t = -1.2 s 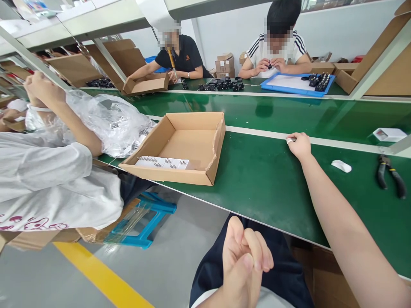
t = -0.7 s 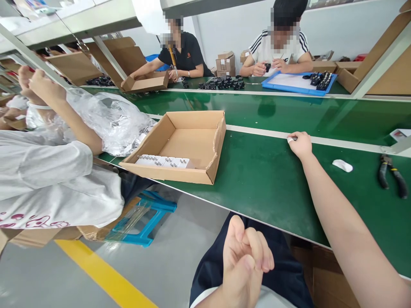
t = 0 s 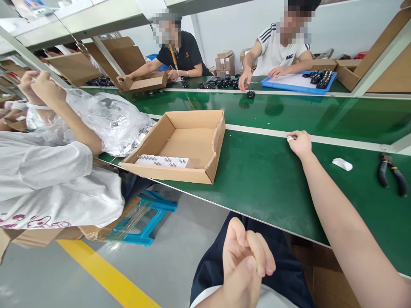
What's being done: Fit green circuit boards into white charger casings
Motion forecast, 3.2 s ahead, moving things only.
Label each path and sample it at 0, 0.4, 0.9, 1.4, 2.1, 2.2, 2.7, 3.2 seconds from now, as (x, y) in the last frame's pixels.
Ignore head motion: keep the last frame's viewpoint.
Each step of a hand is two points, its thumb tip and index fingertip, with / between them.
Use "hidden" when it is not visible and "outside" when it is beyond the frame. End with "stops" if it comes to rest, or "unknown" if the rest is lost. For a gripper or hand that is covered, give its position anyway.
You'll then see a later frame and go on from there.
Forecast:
left hand: (255, 259)/(246, 254) (259, 259)/(246, 252) (258, 257)/(247, 249) (256, 262)/(246, 249) (255, 267)/(245, 249) (255, 268)/(244, 249) (252, 263)/(244, 246) (251, 264)/(242, 245)

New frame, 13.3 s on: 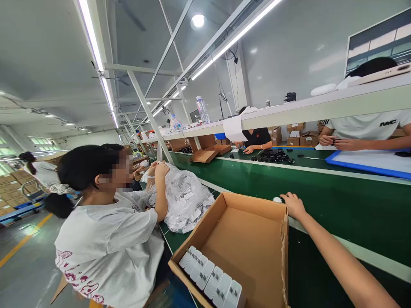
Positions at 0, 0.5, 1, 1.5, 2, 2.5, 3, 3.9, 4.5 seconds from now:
green circuit board with white pad: (278, 199) (320, 210) outside outside outside outside hidden hidden hidden
white charger casing: hidden hidden hidden hidden (260, 300) outside hidden hidden hidden
right hand: (283, 204)/(280, 196) (324, 214)/(324, 216) outside outside outside outside unknown

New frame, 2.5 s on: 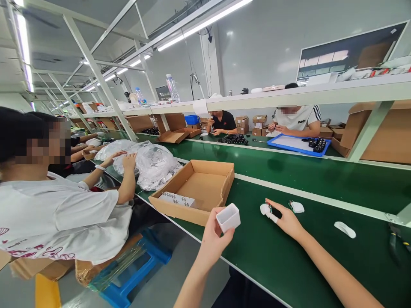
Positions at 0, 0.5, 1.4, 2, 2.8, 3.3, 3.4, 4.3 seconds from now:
green circuit board with white pad: (265, 209) (262, 223) (268, 271) (266, 272) (264, 270) (258, 257) (258, 259) (255, 252)
white charger casing: (228, 218) (233, 236) (247, 273) (250, 277) (251, 276) (251, 270) (251, 272) (250, 264)
left hand: (233, 227)/(228, 214) (239, 244)/(233, 224) (243, 276)/(253, 246) (244, 277)/(255, 251) (242, 274)/(255, 250) (243, 262)/(256, 242) (242, 265)/(256, 244) (241, 261)/(250, 241)
right hand: (269, 213)/(265, 200) (266, 228)/(260, 204) (278, 288)/(261, 242) (280, 297)/(260, 249) (275, 287)/(255, 243) (265, 271)/(251, 232) (265, 276)/(251, 234) (261, 269)/(243, 232)

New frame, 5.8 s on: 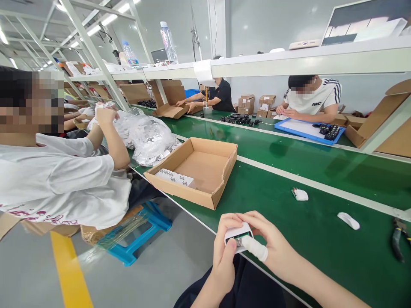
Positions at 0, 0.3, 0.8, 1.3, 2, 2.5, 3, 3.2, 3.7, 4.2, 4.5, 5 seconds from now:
green circuit board with white pad: (240, 242) (240, 242) (253, 203) (339, 174) (262, 209) (260, 214) (256, 222) (256, 224) (252, 221) (260, 225) (260, 227) (261, 234)
green circuit board with white pad: (300, 194) (300, 194) (300, 194) (300, 194) (300, 194) (300, 194) (295, 194) (293, 194) (281, 196) stops
white charger casing: (238, 238) (238, 240) (254, 206) (333, 177) (262, 208) (260, 214) (257, 222) (256, 225) (252, 221) (261, 225) (261, 228) (259, 239)
white oblong soft pad: (349, 220) (349, 220) (349, 220) (349, 220) (349, 220) (349, 220) (349, 220) (349, 220) (343, 217) (338, 215) (315, 196) (285, 243)
left hand: (231, 238)/(241, 229) (232, 239)/(241, 235) (237, 222)/(240, 210) (253, 229)/(255, 224) (266, 219)/(247, 193) (265, 228)/(245, 199) (259, 232)/(244, 204) (258, 234)/(244, 207) (254, 231)/(242, 207) (261, 235)/(250, 208) (260, 238)/(249, 212) (269, 249)/(251, 222)
right hand: (239, 240)/(230, 220) (237, 240)/(230, 226) (258, 196)/(254, 200) (334, 175)/(328, 174) (257, 230)/(262, 199) (255, 237)/(257, 208) (297, 194)/(300, 187) (295, 197)/(297, 186) unknown

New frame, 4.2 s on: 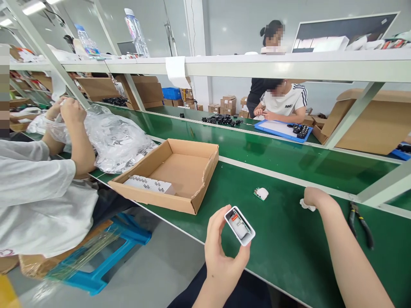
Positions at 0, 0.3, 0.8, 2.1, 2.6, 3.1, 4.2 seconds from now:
green circuit board with white pad: (239, 226) (239, 228) (239, 236) (237, 238) (236, 235) (238, 245) (241, 252)
white charger casing: (240, 226) (240, 229) (237, 242) (234, 248) (233, 246) (237, 249) (238, 256)
white oblong soft pad: (309, 205) (288, 191) (257, 245) (246, 244) (244, 244) (269, 226) (251, 242)
left hand: (240, 236)/(228, 210) (240, 239)/(227, 214) (247, 250)/(229, 225) (255, 266)/(232, 228) (250, 260)/(229, 223) (252, 268)/(228, 229) (259, 282)/(230, 232)
right hand: (306, 203)/(304, 202) (289, 193)/(283, 191) (258, 250)/(240, 237) (254, 248)/(235, 230) (250, 255)/(226, 223) (279, 235)/(277, 190) (262, 247)/(261, 193)

